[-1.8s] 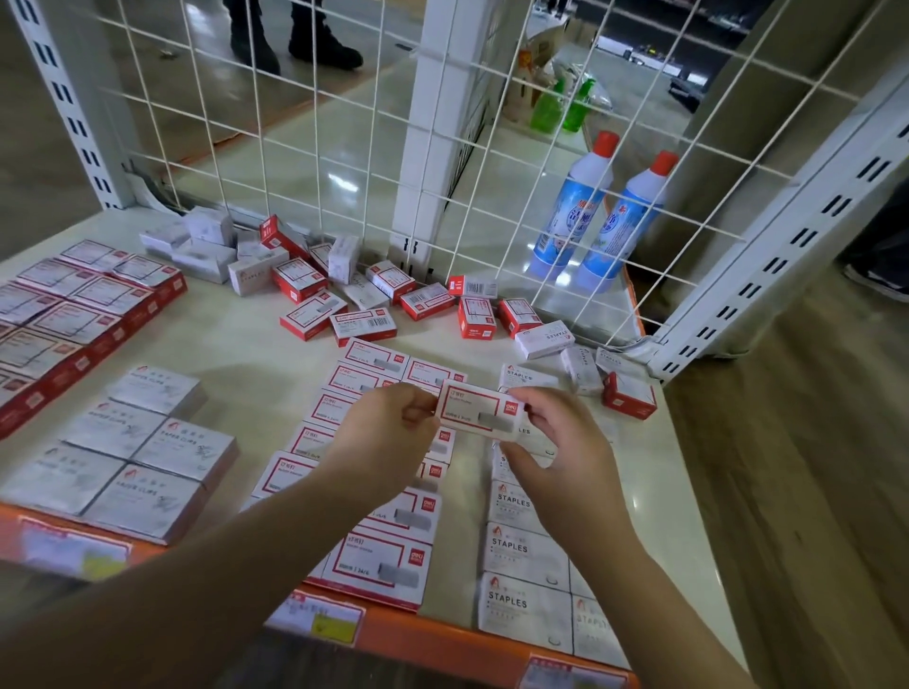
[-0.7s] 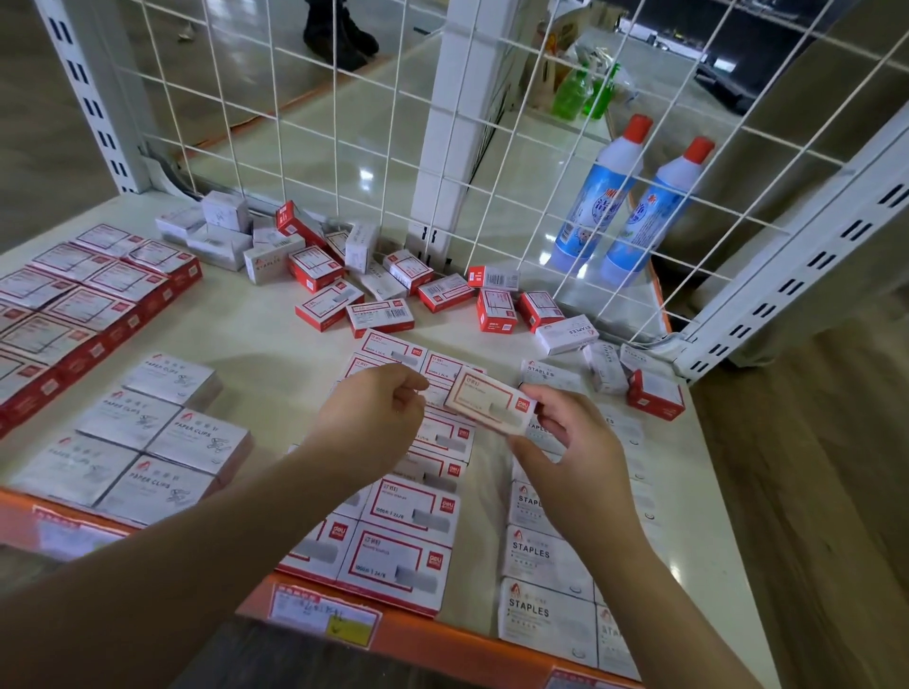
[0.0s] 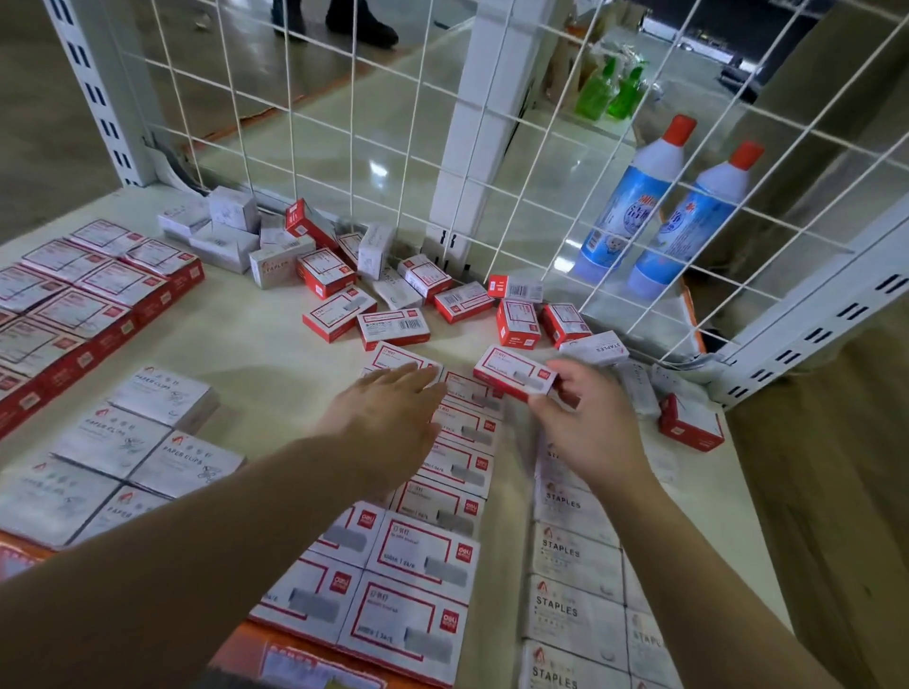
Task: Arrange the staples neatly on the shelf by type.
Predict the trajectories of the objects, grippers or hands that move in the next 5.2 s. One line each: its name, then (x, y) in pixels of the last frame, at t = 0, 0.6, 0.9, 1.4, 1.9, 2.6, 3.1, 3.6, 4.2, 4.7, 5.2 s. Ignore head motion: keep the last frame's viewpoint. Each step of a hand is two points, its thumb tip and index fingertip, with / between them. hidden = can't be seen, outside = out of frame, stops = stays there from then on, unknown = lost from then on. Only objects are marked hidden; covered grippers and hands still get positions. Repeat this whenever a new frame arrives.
red and white staple box: (514, 374) (480, 363) stops
thick red and white box: (518, 321) (518, 321) (518, 321) (518, 321) (518, 320) (531, 350) (513, 401) (511, 416) (448, 384) (298, 324) (165, 293)
left hand: (452, 407)/(463, 357) (451, 377)/(468, 348) (453, 384)/(471, 348) (467, 369)/(480, 333) (467, 371)/(478, 342) (475, 362)/(472, 331) (470, 395)/(487, 410) (469, 410)/(479, 392) (412, 387)/(411, 345) (187, 335)/(204, 290) outside/(10, 244)
right hand: (530, 390)/(527, 360) (499, 376)/(491, 345) (502, 377)/(487, 343) (521, 348)/(520, 334) (504, 324)/(520, 331) (539, 358)/(536, 356) (520, 435)/(528, 375) (521, 452)/(527, 391) (457, 423)/(462, 360) (302, 347)/(322, 296) (163, 313)/(198, 265)

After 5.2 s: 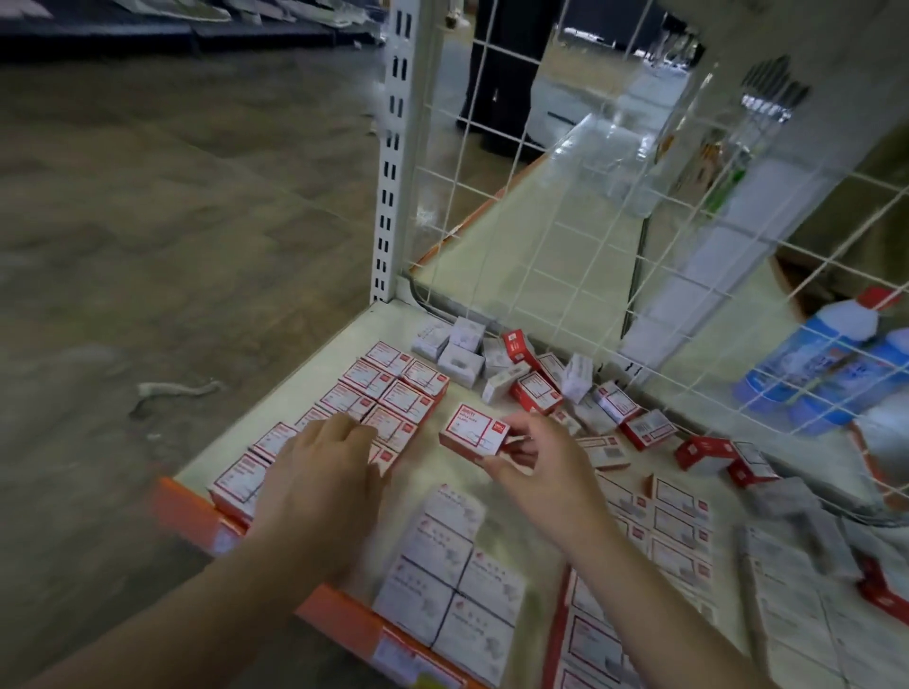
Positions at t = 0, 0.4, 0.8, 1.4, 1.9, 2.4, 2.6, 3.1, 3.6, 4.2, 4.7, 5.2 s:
thick red and white box: (474, 433) (392, 448) (321, 525) (298, 528) (299, 530) (301, 529) (301, 529) (300, 529) (300, 526) (315, 531) stops
left hand: (387, 437)/(389, 393) (290, 465)/(298, 420) (282, 501)/(293, 448) (277, 517)/(292, 462) (274, 516)/(296, 469) (272, 517)/(297, 460) (270, 513)/(295, 457) (264, 523)/(292, 458) (263, 516)/(292, 452) (312, 527)/(320, 457) (346, 535)/(329, 455) (354, 535)/(328, 448)
right hand: (478, 452)/(494, 411) (393, 470)/(407, 434) (316, 542)/(344, 498) (290, 551)/(315, 501) (289, 551)/(316, 498) (294, 549)/(316, 491) (301, 553)/(317, 491) (302, 552)/(316, 486) (295, 543)/(311, 482) (352, 524)/(357, 472) (348, 519)/(344, 478) (355, 517)/(345, 487)

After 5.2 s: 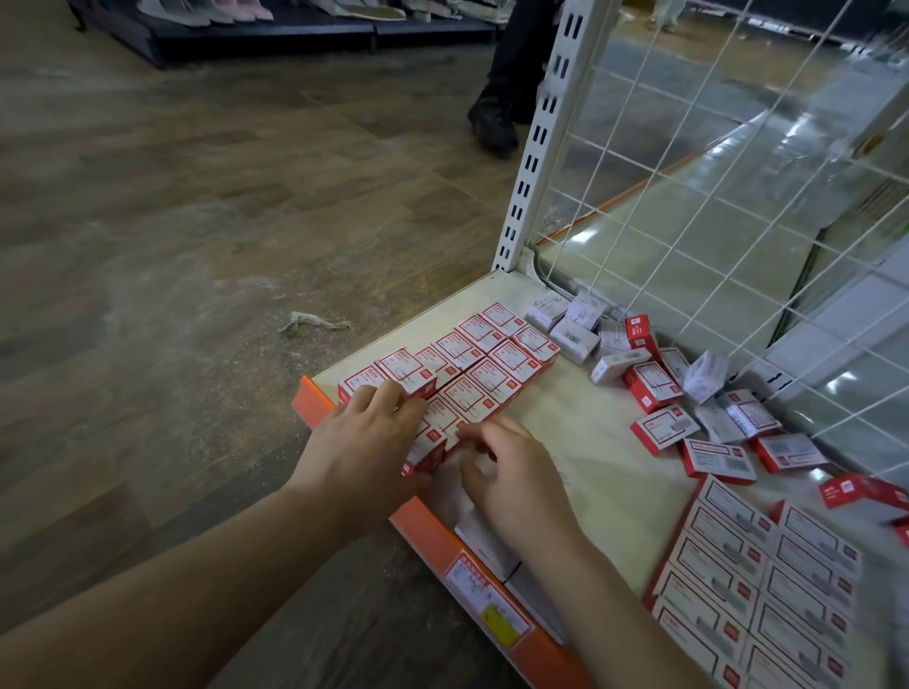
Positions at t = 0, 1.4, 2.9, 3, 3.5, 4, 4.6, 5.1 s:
red and white staple box: (717, 460) (731, 453) (688, 511) (702, 512) (707, 499) (705, 497) (720, 507) (786, 492)
left hand: (454, 457)/(444, 376) (611, 462)/(614, 449) (659, 477)/(649, 497) (649, 457)/(648, 472) (660, 483)/(660, 465) (656, 481)/(658, 472) (679, 497)/(675, 486) (716, 502)/(717, 472)
right hand: (456, 444)/(451, 417) (689, 459)/(718, 456) (716, 519)/(698, 486) (728, 515)/(707, 485) (742, 489)/(722, 476) (713, 525)/(723, 477) (735, 535)/(740, 479) (805, 513)/(801, 480)

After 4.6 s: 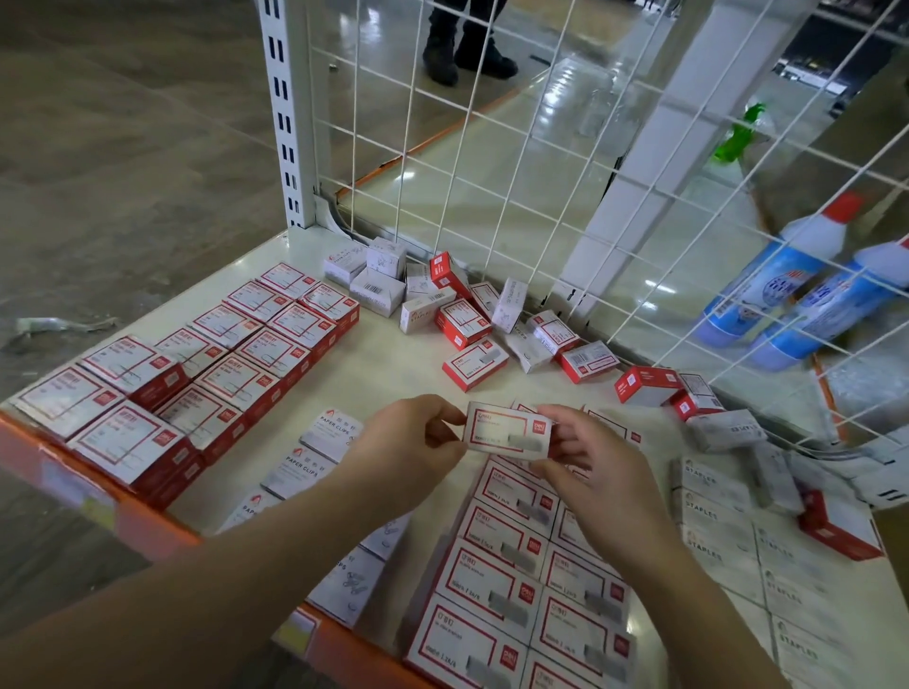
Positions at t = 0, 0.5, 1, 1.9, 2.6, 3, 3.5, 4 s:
red and white staple box: (507, 430) (574, 399) (554, 397) stops
red and white staple box: (474, 364) (474, 364) (474, 364) (474, 364) (474, 364) (476, 364) (483, 352) (499, 404)
left hand: (472, 431)/(472, 420) (512, 426)/(518, 395) (528, 416)/(537, 391) (527, 411)/(533, 382) (494, 391)/(501, 363) (424, 365)/(431, 338) (392, 373)/(398, 350) (463, 395)/(451, 421)
right hand: (526, 453)/(526, 398) (590, 414)/(587, 384) (569, 409)/(563, 383) (576, 414)/(562, 377) (554, 383)/(556, 352) (459, 387)/(487, 345) (457, 369)/(489, 326) (487, 437)/(526, 345)

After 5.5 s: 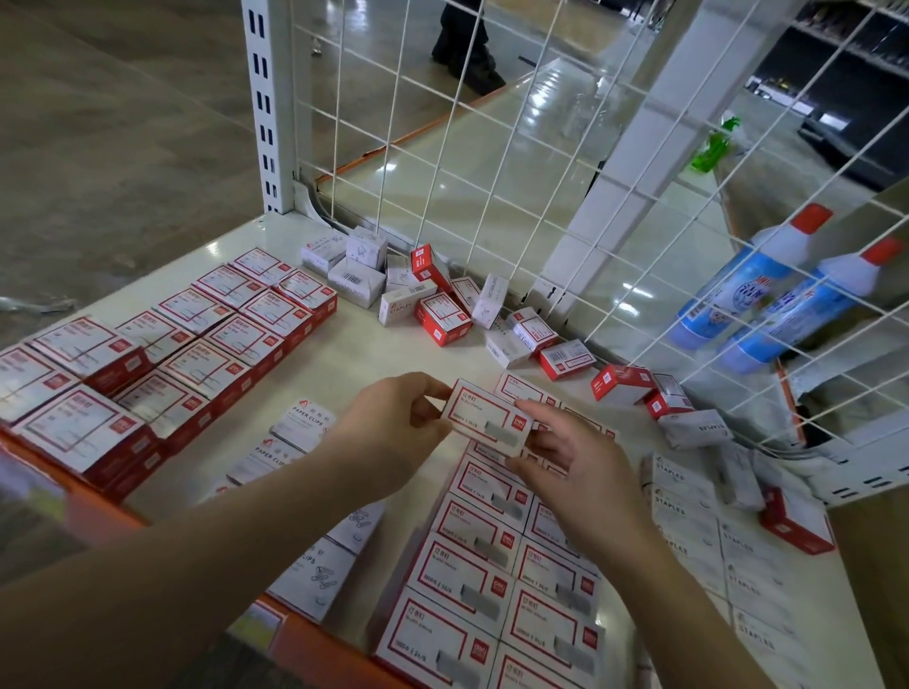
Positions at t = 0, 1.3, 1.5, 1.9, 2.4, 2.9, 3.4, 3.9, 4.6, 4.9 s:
red and white staple box: (487, 418) (615, 401) (606, 404) (596, 403) stops
thick red and white box: (623, 384) (623, 384) (623, 384) (623, 384) (623, 384) (623, 384) (623, 384) (627, 383) (561, 417) (505, 440)
left hand: (453, 407)/(456, 387) (550, 430)/(571, 394) (562, 436)/(587, 395) (561, 447)/(583, 404) (556, 449)/(582, 405) (563, 447)/(584, 402) (567, 436)/(578, 400) (543, 427)/(550, 404) (492, 412)/(482, 413) (467, 400)/(464, 441)
right hand: (505, 449)/(510, 386) (629, 429)/(622, 394) (623, 426)/(614, 395) (613, 422)/(610, 384) (612, 421)/(608, 392) (612, 417)/(606, 390) (642, 390)/(652, 354) (639, 385)/(645, 374) (559, 432)/(580, 411) (502, 457)/(511, 440)

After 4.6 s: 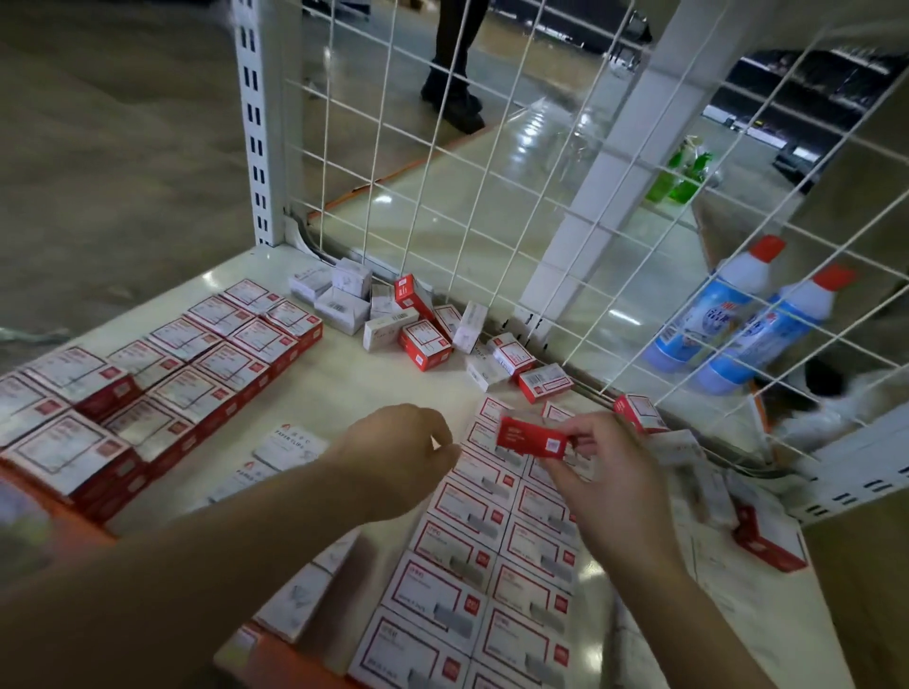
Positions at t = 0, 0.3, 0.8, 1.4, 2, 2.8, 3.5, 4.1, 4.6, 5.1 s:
thick red and white box: (533, 438) (476, 461) (442, 448) (444, 466) (455, 452) (401, 425) (180, 403) (122, 407) (125, 409) (163, 386)
left hand: (465, 433)/(457, 435) (442, 422)/(439, 462) (416, 442)/(416, 449) (418, 455)/(426, 450) (432, 469)/(436, 434) (326, 426)/(339, 387) (71, 401)/(98, 343) (75, 394)/(117, 344) (78, 397)/(132, 359) (147, 365)/(179, 334)
right hand: (529, 451)/(548, 430) (473, 476)/(481, 459) (492, 470)/(489, 425) (472, 448)/(461, 428) (483, 432)/(473, 419) (433, 407)/(424, 391) (219, 387)/(210, 380) (170, 395)/(169, 379) (169, 398)/(166, 377) (286, 380)/(275, 362)

